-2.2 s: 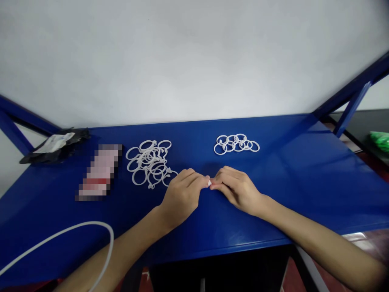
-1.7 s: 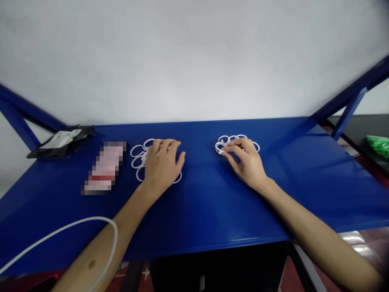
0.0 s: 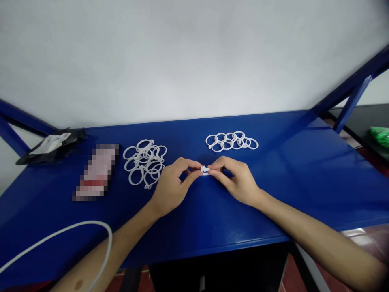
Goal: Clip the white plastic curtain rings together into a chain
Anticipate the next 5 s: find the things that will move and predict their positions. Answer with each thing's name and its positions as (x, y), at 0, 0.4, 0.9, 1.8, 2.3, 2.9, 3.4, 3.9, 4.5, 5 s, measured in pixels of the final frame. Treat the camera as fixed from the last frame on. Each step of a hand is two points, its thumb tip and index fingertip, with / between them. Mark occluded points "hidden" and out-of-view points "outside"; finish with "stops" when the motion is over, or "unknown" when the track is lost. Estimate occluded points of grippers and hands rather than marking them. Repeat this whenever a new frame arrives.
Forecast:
white plastic curtain ring: (205, 171) (205, 176) (200, 169) (213, 149) stops
white plastic curtain ring: hidden hidden hidden hidden hidden hidden (153, 152) (165, 147) (163, 146) (180, 156)
white plastic curtain ring: hidden hidden hidden hidden hidden hidden hidden hidden (162, 157) (182, 167)
left hand: (199, 170)/(201, 170) (198, 173)/(204, 178) (196, 164)/(199, 165) (151, 145)/(159, 144) (156, 154)/(162, 153) (154, 157)/(159, 153) (157, 149)/(158, 150) (160, 148)/(162, 149) (155, 144)/(159, 143) (173, 152)/(177, 151)
right hand: (210, 171)/(209, 171) (211, 179)/(208, 182) (210, 169)/(207, 166) (216, 142)/(220, 145) (215, 157)/(218, 158) (210, 164)/(212, 165) (210, 164)/(211, 165) (209, 166)/(209, 167) (208, 167)/(208, 167) (201, 177)/(200, 169)

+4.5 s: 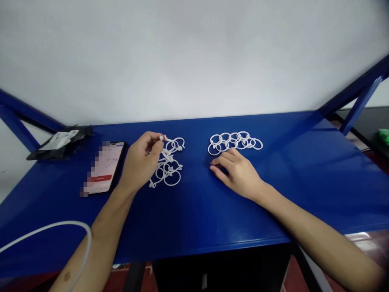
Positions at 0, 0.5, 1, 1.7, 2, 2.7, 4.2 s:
white plastic curtain ring: (168, 144) (186, 154) (200, 166) (179, 158) (177, 159) hidden hidden
white plastic curtain ring: (167, 156) (187, 166) (200, 173) (205, 172) (205, 173) (204, 173) (204, 180)
left hand: (161, 143)/(165, 141) (178, 150)/(182, 150) (192, 163)/(195, 161) (176, 152)/(182, 150) (180, 155)/(186, 149) (200, 170)/(201, 171) (199, 172)/(204, 175)
right hand: (212, 167)/(212, 167) (206, 176)/(204, 168) (197, 188)/(195, 161) (202, 181)/(202, 166) (202, 183)/(203, 167) (199, 188)/(199, 157) (206, 176)/(202, 175)

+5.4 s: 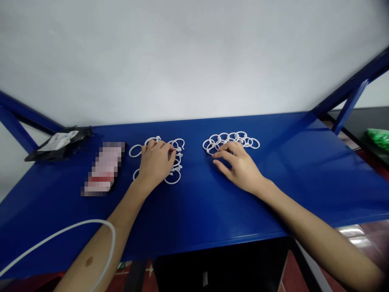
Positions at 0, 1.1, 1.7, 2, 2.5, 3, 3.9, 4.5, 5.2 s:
white plastic curtain ring: hidden (207, 171) (211, 163) (205, 150) stops
white plastic curtain ring: (179, 144) (179, 144) (179, 144) (179, 144) (181, 147) (205, 168) (212, 161) stops
white plastic curtain ring: hidden hidden hidden hidden hidden hidden hidden (173, 163) (206, 173)
left hand: (175, 151)/(175, 153) (202, 168)/(206, 170) (185, 152)/(188, 146) (175, 151)/(180, 149) (179, 150)/(182, 153) (201, 167)/(202, 167) (180, 160)/(188, 154) (176, 154)/(175, 157) (204, 169)/(205, 166)
right hand: (216, 161)/(213, 158) (212, 173)/(210, 174) (210, 156)/(210, 158) (204, 144)/(207, 146) (213, 156)/(210, 152) (210, 170)/(209, 165) (213, 168)/(212, 168) (215, 165)/(213, 161) (211, 173)/(210, 171)

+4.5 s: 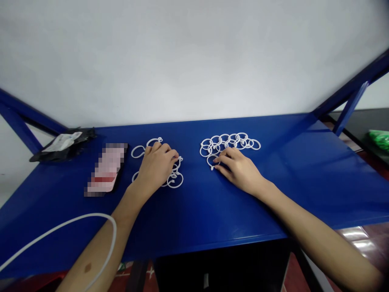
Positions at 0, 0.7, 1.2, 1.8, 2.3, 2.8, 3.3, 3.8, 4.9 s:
white plastic curtain ring: (174, 164) (207, 174) (209, 176) (215, 169) stops
white plastic curtain ring: hidden hidden hidden (175, 172) (184, 165) (199, 183) (211, 176) (207, 177) (219, 159)
left hand: (177, 155)/(177, 158) (205, 170)/(206, 167) (205, 174)/(211, 177) (176, 166)/(181, 168) (180, 158)/(182, 159) (200, 172)/(203, 176) (206, 172)/(206, 170) (204, 172)/(206, 178) (172, 193)/(174, 186)
right hand: (216, 165)/(214, 162) (212, 174)/(211, 172) (212, 180)/(211, 180) (216, 162)/(217, 164) (218, 160)/(218, 160) (209, 186)/(201, 183) (214, 171)/(207, 166) (212, 178)/(206, 178) (227, 161)/(221, 163)

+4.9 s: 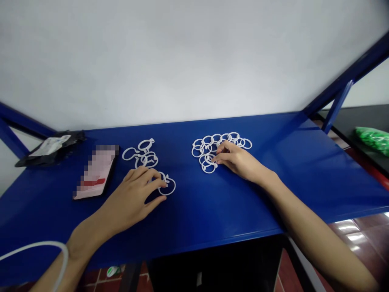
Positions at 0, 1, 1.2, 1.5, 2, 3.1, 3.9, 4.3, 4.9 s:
white plastic curtain ring: (167, 187) (165, 185) (163, 188) (163, 186) (200, 166) (224, 163) (224, 160) (223, 164) (223, 164)
white plastic curtain ring: hidden (163, 174) (163, 174) (163, 174) hidden (165, 174) (173, 172) (176, 173) (198, 172)
left hand: (164, 194)/(165, 187) (163, 182)/(165, 178) (164, 180)/(163, 182) (163, 178)/(161, 180) (200, 162)/(197, 160) (178, 182)/(174, 166) (178, 177)/(174, 179) (180, 175)/(177, 179) (194, 171)/(196, 174)
right hand: (219, 160)/(213, 163) (207, 169)/(200, 168) (200, 177)/(195, 175) (194, 188)/(190, 186) (206, 162)/(203, 161) (221, 155)/(220, 158) (226, 152)/(225, 153) (223, 158)/(228, 161) (204, 176)/(201, 173)

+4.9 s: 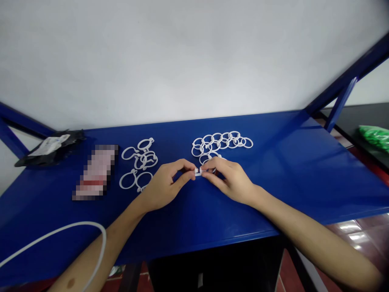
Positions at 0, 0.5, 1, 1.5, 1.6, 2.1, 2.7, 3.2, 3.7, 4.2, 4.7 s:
white plastic curtain ring: (198, 172) (199, 180) (225, 154) stops
white plastic curtain ring: hidden hidden hidden hidden (144, 149) (199, 170) (202, 178) (201, 181) (203, 172) (233, 160) (234, 160)
left hand: (194, 170)/(196, 174) (195, 178)/(198, 186) (158, 151)/(152, 147) (149, 153)/(150, 149) (146, 151)/(148, 145) (189, 165)/(189, 167) (198, 174)/(200, 175) (196, 178)/(200, 185) (196, 177)/(204, 171) (146, 160)/(153, 159) (150, 155)/(150, 157)
right hand: (204, 175)/(201, 173) (203, 182)/(204, 187) (229, 155)/(227, 159) (232, 151)/(230, 152) (233, 149)/(230, 149) (203, 173)/(198, 165) (200, 182)/(202, 180) (205, 183)/(204, 186) (209, 173)/(208, 173) (230, 154)/(230, 157) (235, 145)/(234, 147)

